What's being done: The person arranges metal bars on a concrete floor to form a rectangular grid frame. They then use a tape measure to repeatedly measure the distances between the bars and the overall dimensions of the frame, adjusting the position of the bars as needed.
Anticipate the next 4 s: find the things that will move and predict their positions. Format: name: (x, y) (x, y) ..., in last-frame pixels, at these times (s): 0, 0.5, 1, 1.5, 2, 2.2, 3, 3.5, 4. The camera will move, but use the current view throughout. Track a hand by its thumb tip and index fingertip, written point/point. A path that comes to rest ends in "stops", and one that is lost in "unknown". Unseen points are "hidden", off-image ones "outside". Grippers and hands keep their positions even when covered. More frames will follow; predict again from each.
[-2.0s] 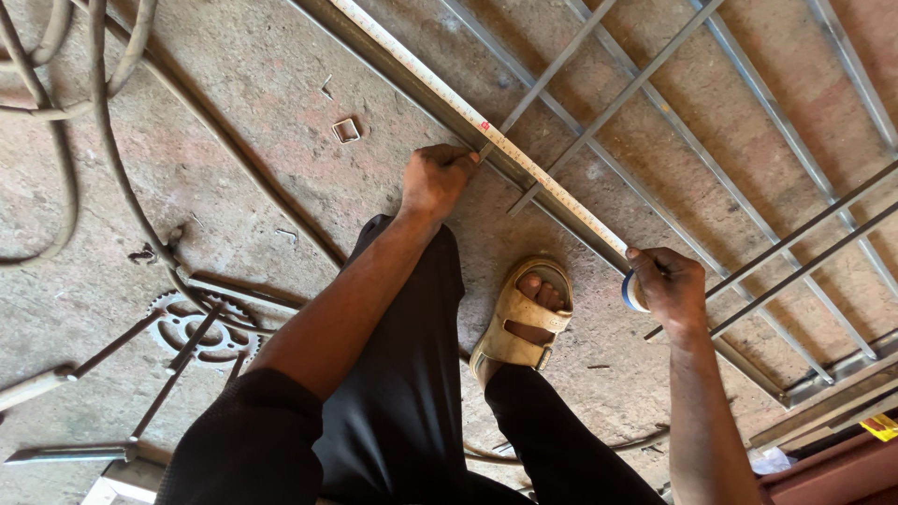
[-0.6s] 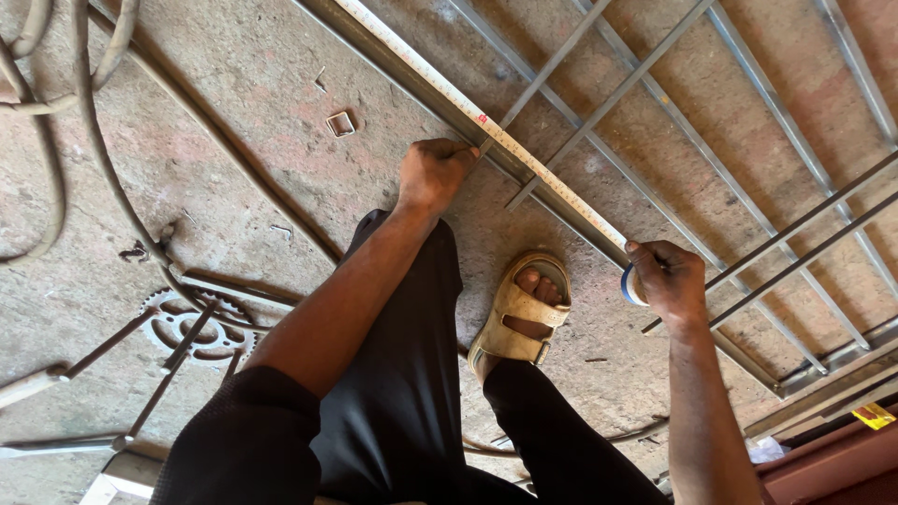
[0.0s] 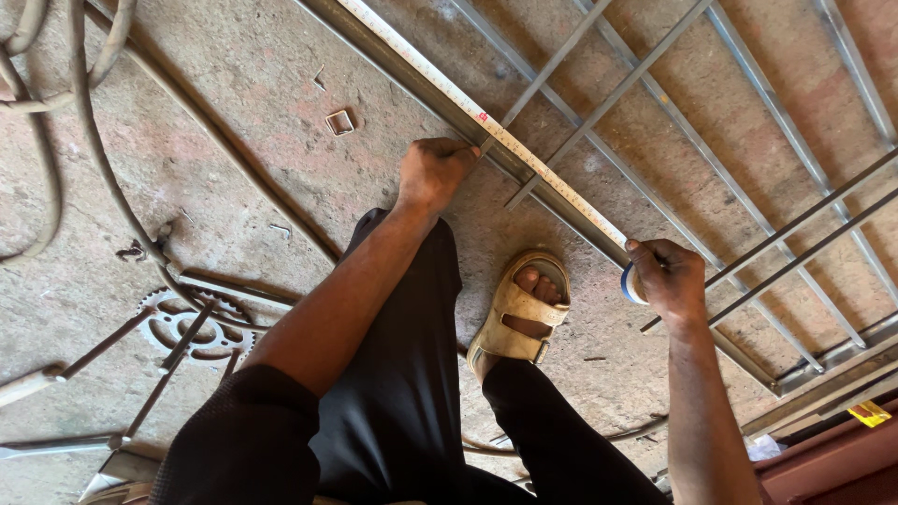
blue tape measure with white blade: (636, 282) (636, 280) (634, 280) (626, 282) (560, 249) (535, 217) (382, 76) stops
thin square steel crossbar: (608, 104) (608, 104) (608, 104) (608, 104) (608, 104) (608, 104) (578, 118) stops
left hand: (475, 151)/(473, 155) (473, 152)/(473, 157) (472, 151)/(471, 158) (461, 163)/(451, 155) (568, 229)/(571, 196) (546, 222)/(543, 173) (410, 87)/(405, 80) (411, 87)/(404, 80) (415, 92)/(408, 80)
right hand: (632, 244)/(632, 253) (633, 243)/(631, 253) (630, 242)/(631, 252) (618, 247)/(616, 249) (572, 213)/(559, 216) (558, 193)/(547, 183) (539, 159)/(540, 154) stops

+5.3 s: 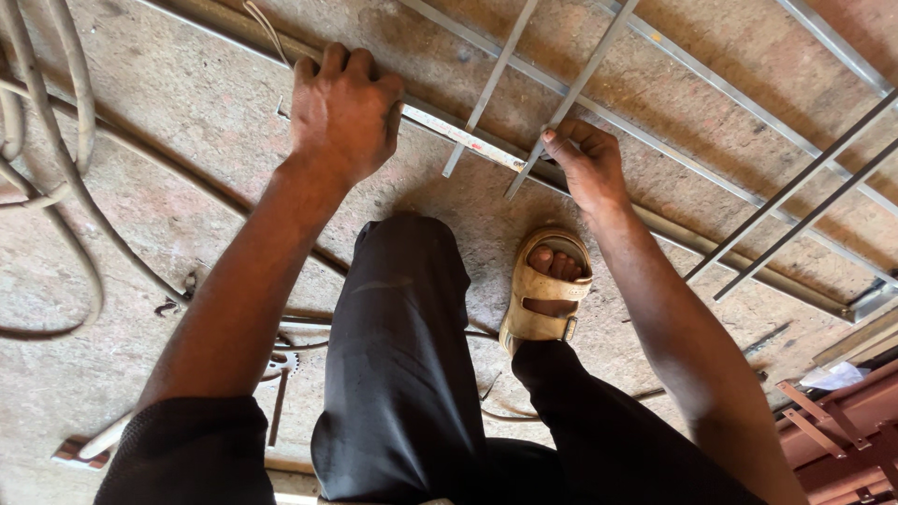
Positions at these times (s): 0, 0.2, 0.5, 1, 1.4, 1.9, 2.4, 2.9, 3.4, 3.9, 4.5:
blue tape measure with white blade: (361, 98) (360, 98) (361, 98) (532, 205) (437, 136) (488, 149) (484, 144) (485, 145) (483, 149) (484, 154) (479, 163)
thin square steel crossbar: (570, 97) (570, 97) (573, 101) (660, 40) stops
thin square steel crossbar: (808, 219) (808, 219) (808, 219) (808, 219) (808, 219) (808, 219) (870, 278) (850, 268) (840, 265) (825, 257) (801, 245)
left hand: (394, 102)/(387, 95) (393, 99)/(388, 95) (392, 107)/(387, 98) (568, 213)/(567, 197) (454, 136)/(445, 123) (498, 147)/(492, 136) (503, 146)/(499, 136) (503, 146)/(500, 136) (500, 149)/(497, 138) (500, 155)/(503, 142) (496, 162)/(497, 148)
right hand: (543, 135)/(544, 144) (543, 135)/(544, 146) (555, 134)/(552, 134) (573, 217)/(549, 229) (740, 246)/(725, 251) (725, 226)/(706, 227) (676, 238)/(680, 236) (679, 235)/(673, 233) (683, 235)/(672, 232) (682, 235)/(672, 230) (680, 228)/(678, 223)

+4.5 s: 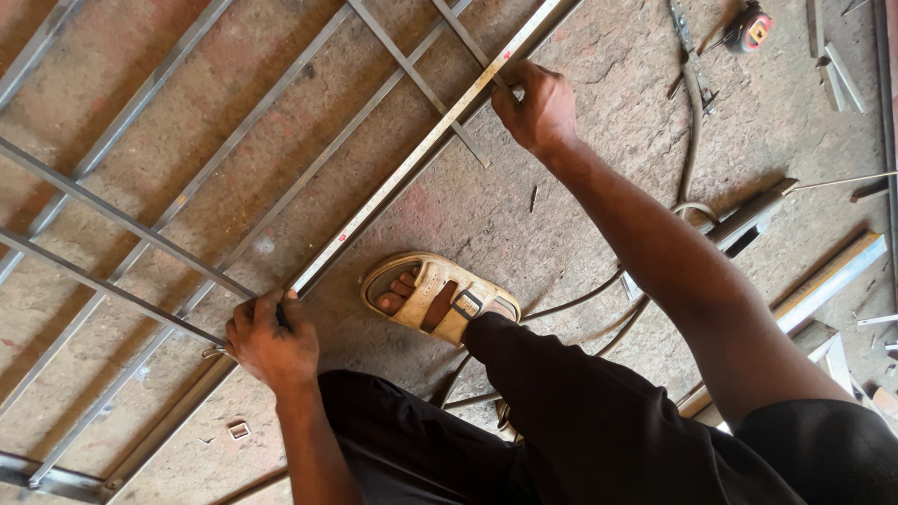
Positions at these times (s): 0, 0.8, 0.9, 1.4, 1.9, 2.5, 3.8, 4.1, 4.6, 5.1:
blue tape measure with white blade: (281, 314) (279, 315) (279, 316) (281, 318) (281, 318) (283, 319) (633, 57) outside outside outside
thin square steel crossbar: (420, 83) (420, 83) (420, 83) (420, 83) (420, 83) (420, 83) (420, 83) (426, 71) (427, 66) (425, 61)
left hand: (292, 295)/(281, 291) (292, 297)/(280, 291) (292, 297)/(280, 292) (293, 299)/(281, 294) (293, 301)/(282, 296) (295, 300)/(283, 297) (484, 118)/(466, 110) (461, 103)/(452, 119) (458, 107)/(451, 119) (450, 99)/(444, 113)
right hand: (510, 81)/(506, 78) (509, 81)/(505, 84) (508, 81)/(504, 84) (507, 85)/(503, 88) (505, 85)/(501, 87) (505, 87)/(503, 88) (612, 55)/(608, 58) outside (623, 5)/outside (625, 1)/outside

